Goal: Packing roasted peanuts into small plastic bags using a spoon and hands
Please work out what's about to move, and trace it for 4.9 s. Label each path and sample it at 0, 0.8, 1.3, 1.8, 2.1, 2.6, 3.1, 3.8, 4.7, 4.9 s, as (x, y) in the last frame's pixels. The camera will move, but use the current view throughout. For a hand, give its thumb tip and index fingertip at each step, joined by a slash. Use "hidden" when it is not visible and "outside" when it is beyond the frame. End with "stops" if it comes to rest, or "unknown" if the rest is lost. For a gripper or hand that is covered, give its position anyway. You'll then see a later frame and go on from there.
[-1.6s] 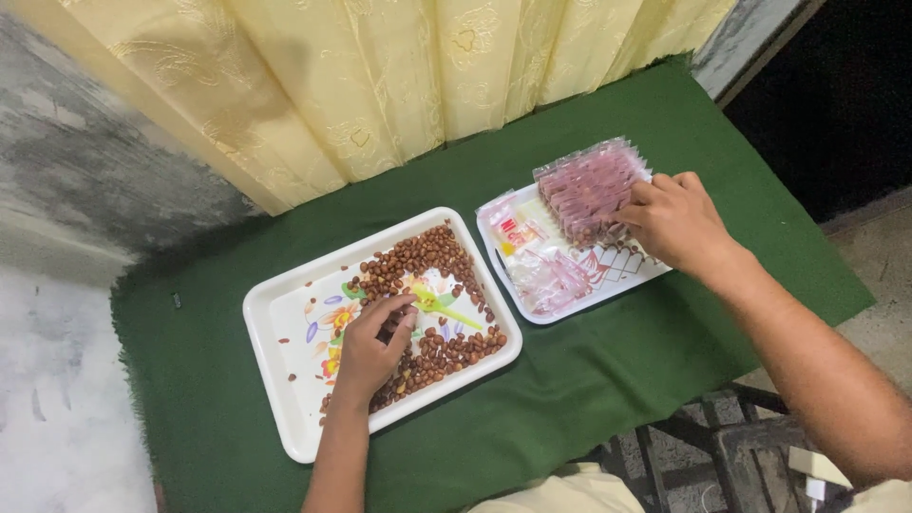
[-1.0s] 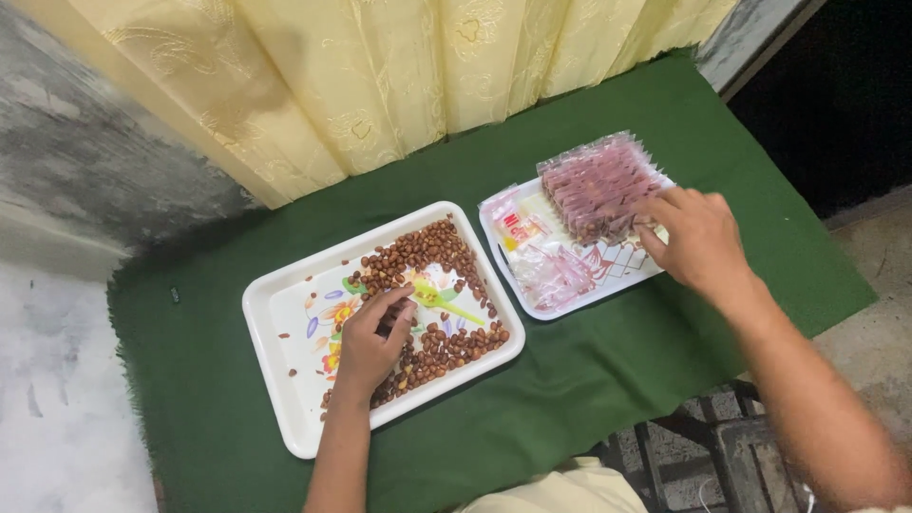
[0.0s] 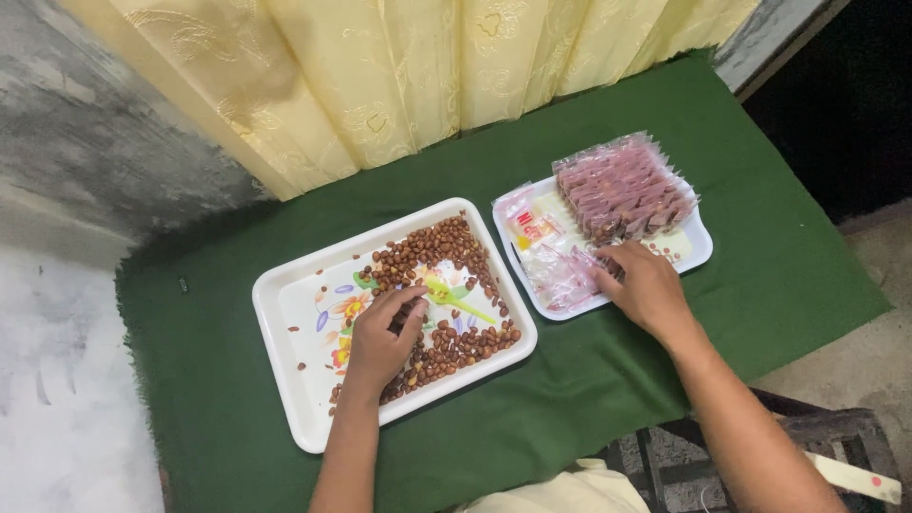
small clear plastic bag: (587, 265) (587, 269) (577, 267) (453, 283) (420, 295) (411, 303) stops
left hand: (420, 305)/(427, 291) (422, 310)/(428, 294) (414, 312)/(422, 296) (404, 313)/(400, 280) (433, 327)/(399, 274) (426, 321)/(404, 281) (420, 317)/(406, 284) (422, 316)/(407, 284) (396, 311)/(379, 274) (391, 307)/(372, 273)
right hand: (598, 277)/(598, 259) (603, 261)/(600, 257) (601, 252)/(595, 248) (490, 279)/(495, 260) (440, 284)/(442, 266) (428, 302)/(430, 286) (422, 311)/(422, 293) (418, 312)/(419, 305) (427, 303)/(430, 300) (428, 303)/(430, 299)

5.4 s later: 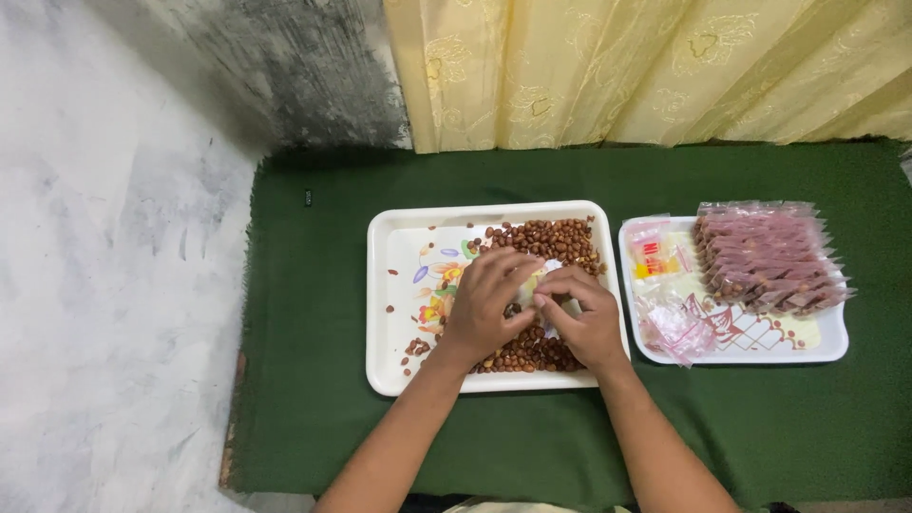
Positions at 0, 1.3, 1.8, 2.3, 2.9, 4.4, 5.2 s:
yellow-green plastic spoon: (567, 290) (567, 290) (567, 290) (558, 308) (535, 320) (585, 304) (601, 298)
small clear plastic bag: (530, 288) (528, 285) (516, 276) (503, 270) (498, 268) (513, 286) (494, 272)
left hand: (541, 299)/(546, 260) (540, 301)/(539, 264) (533, 288)/(524, 253) (528, 278)/(510, 244) (518, 273)/(502, 242) (536, 298)/(529, 263) (517, 276)/(502, 240)
right hand: (534, 295)/(536, 291) (539, 290)/(531, 284) (560, 282)/(561, 270) (558, 313)/(566, 311) (539, 329)/(542, 327) (587, 297)/(591, 289) (609, 296)/(608, 283)

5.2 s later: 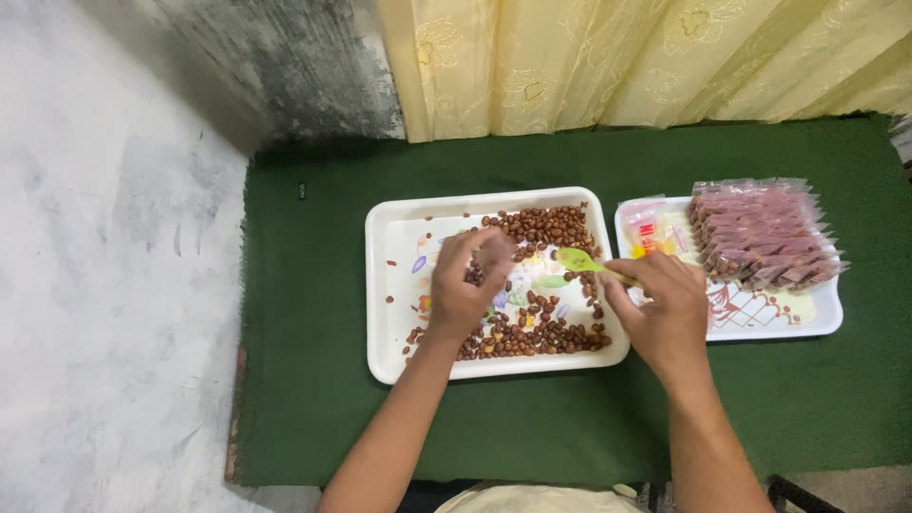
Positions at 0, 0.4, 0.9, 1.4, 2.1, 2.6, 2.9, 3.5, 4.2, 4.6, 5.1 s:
yellow-green plastic spoon: (598, 268) (576, 310) (585, 276) (589, 279) (574, 277) (566, 282) (556, 289) (564, 278) (580, 268) (560, 265) (579, 280)
small clear plastic bag: (490, 258) (465, 246) (497, 262) (511, 275) (509, 271) (505, 265) (503, 264) (504, 266) (504, 268) (507, 270) (453, 245)
left hand: (513, 261)/(497, 227) (480, 247)/(465, 221) (519, 267)/(504, 233) (534, 287)/(525, 250) (535, 283)/(524, 250) (529, 273)/(516, 244) (525, 271)/(514, 241) (526, 270)/(512, 241) (526, 275)/(514, 243) (529, 279)/(520, 247) (461, 237)/(453, 220)
right hand: (604, 278)/(603, 265) (578, 316)/(582, 310) (585, 284)/(590, 279) (596, 286)/(598, 276) (580, 287)/(578, 274) (578, 288)/(568, 274) (569, 295)/(557, 283) (569, 283)/(568, 283) (584, 278)/(582, 268) (568, 275)/(563, 263) (590, 294)/(581, 278)

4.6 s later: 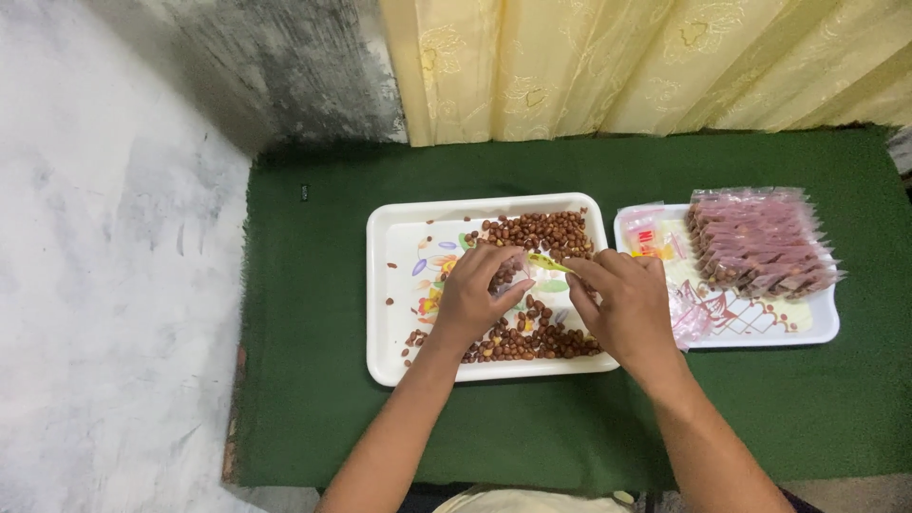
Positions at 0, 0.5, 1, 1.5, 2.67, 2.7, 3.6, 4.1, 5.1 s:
yellow-green plastic spoon: (561, 268) (581, 284) (544, 264) (565, 267) (571, 277) (566, 279) (542, 294) stops
small clear plastic bag: (509, 272) (455, 246) (474, 254) (491, 263) (466, 252) (470, 254) (511, 280) (515, 286) (524, 283)
left hand: (530, 282)/(522, 250) (463, 238)/(455, 222) (498, 252)/(479, 228) (517, 266)/(500, 237) (486, 250)/(478, 228) (489, 251)/(479, 227) (534, 286)/(525, 252) (533, 290)/(531, 258) (538, 301)/(535, 260)
right hand: (569, 278)/(564, 266) (591, 298)/(582, 281) (548, 270)/(547, 266) (568, 275)/(563, 266) (575, 286)/(569, 275) (574, 289)/(569, 279) (540, 287)/(526, 269) (535, 290)/(528, 277) (540, 294)/(544, 281)

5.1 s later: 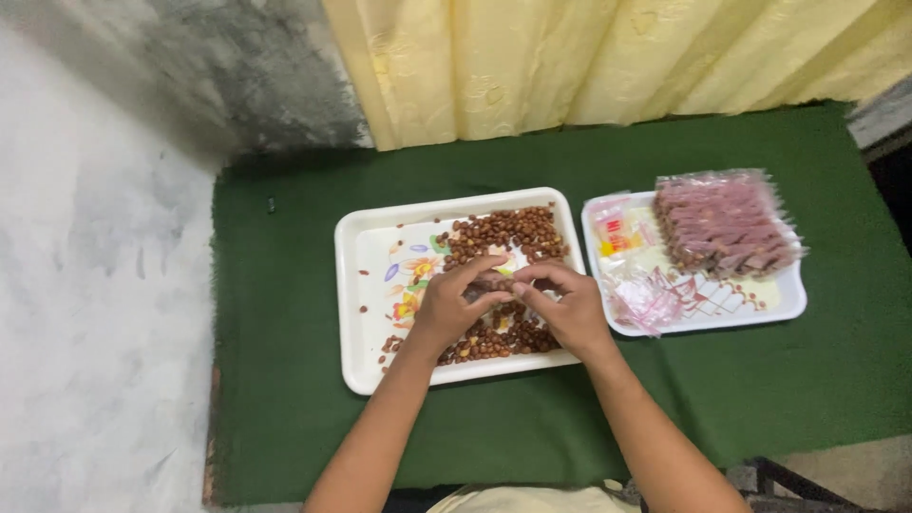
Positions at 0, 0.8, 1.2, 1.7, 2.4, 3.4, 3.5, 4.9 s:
small clear plastic bag: (497, 282) (720, 258) (719, 254) (718, 254) (724, 254) hidden hidden hidden
small clear plastic bag: hidden hidden hidden hidden hidden hidden (611, 221) (515, 267)
left hand: (512, 299)/(506, 258) (512, 287)/(517, 269) (511, 282)/(520, 269) (515, 282)/(522, 270) (512, 289)/(516, 270) (512, 289)/(515, 276) (512, 290)/(515, 279) (505, 289)/(500, 272)
right hand: (514, 292)/(518, 279) (727, 261)/(718, 251) (716, 264)/(712, 258) (714, 263)/(711, 259) (728, 273)/(732, 260) (648, 249)/(624, 216) (645, 246)/(619, 217) (519, 272)/(518, 282)

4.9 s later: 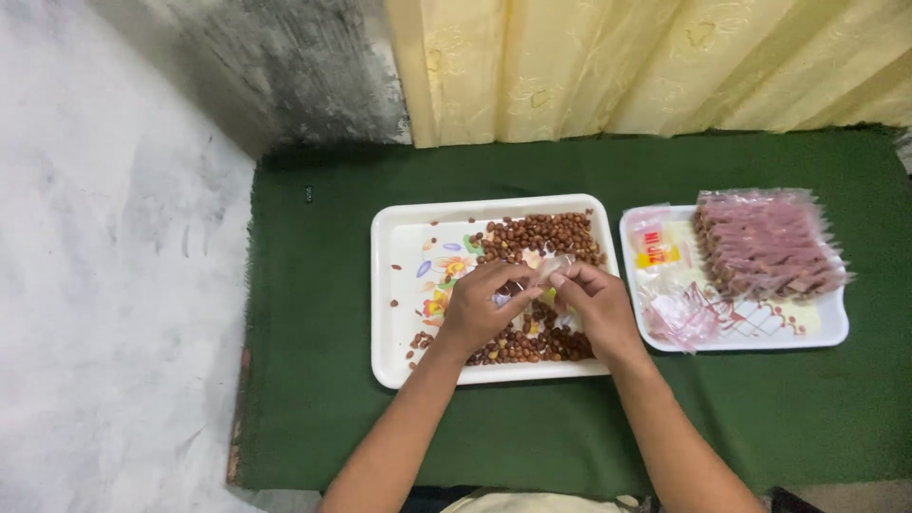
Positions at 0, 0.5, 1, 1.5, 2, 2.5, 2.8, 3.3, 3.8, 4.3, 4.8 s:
small clear plastic bag: (550, 272) (535, 277) (538, 290) (536, 290) (537, 293) (538, 274) (526, 276) stops
left hand: (540, 293)/(536, 276) (546, 308)/(535, 253) (549, 316)/(540, 266) (547, 312)/(534, 272) (549, 313)/(540, 273) (545, 299)/(527, 265) (538, 290)/(520, 261) (533, 285)/(524, 265) (517, 270)/(517, 239) (513, 265)/(514, 239) (518, 267)/(520, 249)
right hand: (552, 278)/(550, 288) (544, 282)/(541, 302) (542, 292)/(539, 310) (543, 285)/(536, 297) (537, 290)/(532, 306) (554, 273)/(552, 251) (531, 292)/(531, 272) (528, 288)/(528, 281) (548, 277)/(543, 276) stops

